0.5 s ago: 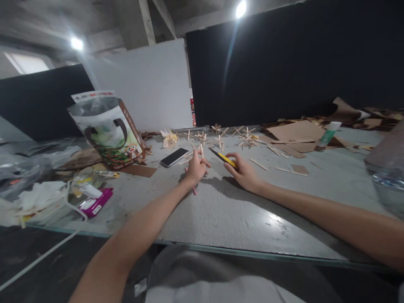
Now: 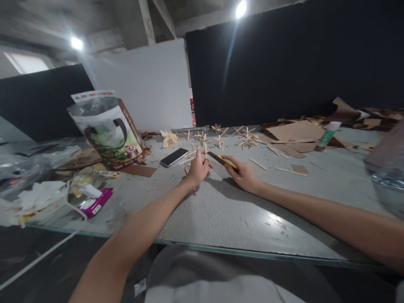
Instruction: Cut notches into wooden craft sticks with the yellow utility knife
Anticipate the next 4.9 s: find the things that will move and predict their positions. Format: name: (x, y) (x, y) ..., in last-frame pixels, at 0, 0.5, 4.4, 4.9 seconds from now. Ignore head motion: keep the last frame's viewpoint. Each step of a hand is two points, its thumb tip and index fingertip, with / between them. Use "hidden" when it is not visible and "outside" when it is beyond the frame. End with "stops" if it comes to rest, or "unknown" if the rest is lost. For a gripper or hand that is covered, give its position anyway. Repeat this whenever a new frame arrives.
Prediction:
wooden craft stick: (206, 151) (206, 153) (213, 166) (213, 166)
right hand: (225, 166)/(220, 159) (225, 167)/(218, 158) (224, 164)/(226, 170) (223, 163)/(222, 169)

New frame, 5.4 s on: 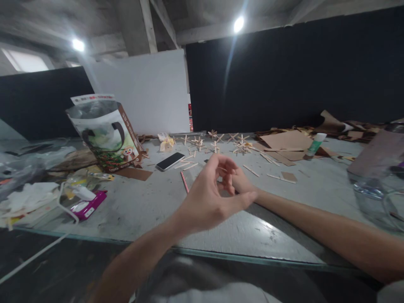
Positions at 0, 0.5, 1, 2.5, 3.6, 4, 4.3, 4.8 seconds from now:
wooden craft stick: (208, 172) (208, 172) (208, 172) (208, 172) (208, 172) (190, 162) (184, 157) (175, 148)
left hand: (253, 196)/(238, 172) (212, 163)/(203, 154) (202, 167)/(195, 162) (199, 168)/(197, 162) (196, 169)/(195, 163) (191, 165)/(188, 161) (175, 159)/(179, 154) (180, 155)/(181, 156)

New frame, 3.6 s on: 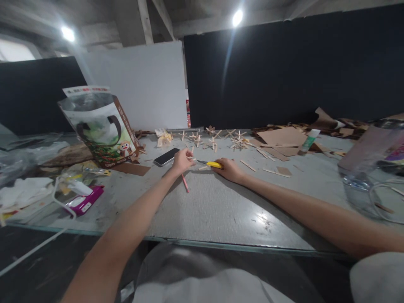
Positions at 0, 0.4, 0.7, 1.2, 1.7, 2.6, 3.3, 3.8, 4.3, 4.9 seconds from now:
yellow utility knife: (213, 164) (214, 164) (214, 163) (214, 164) (216, 161) (217, 155) (214, 159) stops
wooden craft stick: (205, 167) (188, 157) (182, 152) (172, 143) (182, 145) (200, 149) (202, 147) stops
left hand: (194, 164)/(192, 158) (188, 160)/(185, 157) (173, 155)/(176, 150) (177, 150)/(179, 151) unknown
right hand: (213, 168)/(213, 168) (213, 169)/(216, 170) (213, 169)/(216, 170) (214, 169)/(216, 170) (215, 166)/(217, 168) (215, 160)/(216, 158) (214, 163)/(211, 161) (215, 163)/(212, 156) stops

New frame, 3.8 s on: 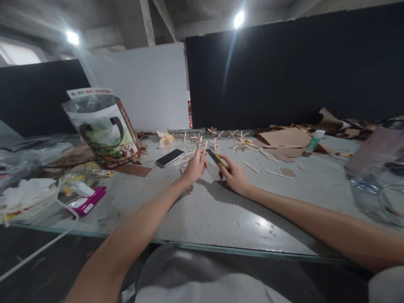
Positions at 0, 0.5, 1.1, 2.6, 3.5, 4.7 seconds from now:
left hand: (205, 155)/(206, 156) (205, 154)/(206, 156) (208, 152)/(206, 151) (203, 170)/(208, 159) (202, 156)/(203, 140) (204, 163)/(204, 144)
right hand: (218, 165)/(214, 157) (219, 166)/(214, 155) (220, 166)/(215, 155) (215, 170)/(205, 163) (216, 165)/(212, 156) (216, 170)/(209, 159)

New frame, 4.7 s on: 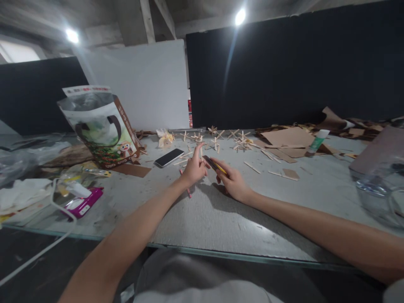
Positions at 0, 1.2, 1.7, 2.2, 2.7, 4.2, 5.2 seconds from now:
yellow utility knife: (216, 167) (214, 165) (214, 164) (215, 164) (216, 162) (216, 164) (209, 172)
wooden craft stick: (201, 155) (202, 155) (202, 153) (204, 154) (205, 153) (205, 151) (183, 153)
left hand: (205, 163)/(204, 144) (206, 165)/(208, 154) (205, 163)/(207, 153) (206, 166)/(209, 155) (202, 167)/(208, 156) (203, 165)/(209, 154) (188, 162)/(191, 154)

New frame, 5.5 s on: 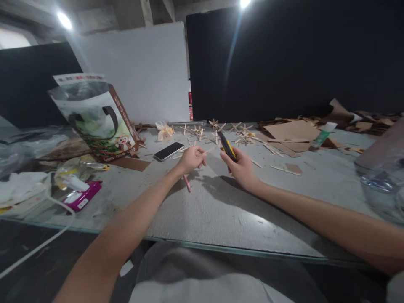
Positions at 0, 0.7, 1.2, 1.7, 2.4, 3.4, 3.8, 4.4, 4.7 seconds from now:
yellow utility knife: (228, 148) (225, 151) (220, 157) (219, 159) (223, 150) (220, 164) (219, 164) (217, 164) (213, 164)
wooden craft stick: (206, 152) (209, 152) (204, 147) (203, 145) (207, 165) stops
left hand: (205, 155)/(204, 156) (215, 154)/(212, 158) (210, 156)/(207, 147) (210, 155)/(205, 146) (212, 168)/(208, 164) (213, 173)/(208, 168) (214, 173)/(207, 169) (213, 174)/(208, 167) (212, 173)/(208, 165)
right hand: (220, 153)/(221, 155) (219, 156)/(223, 162) (220, 163)/(215, 151) (219, 164)/(213, 153) (223, 153)/(216, 150) (221, 165)/(213, 166) stops

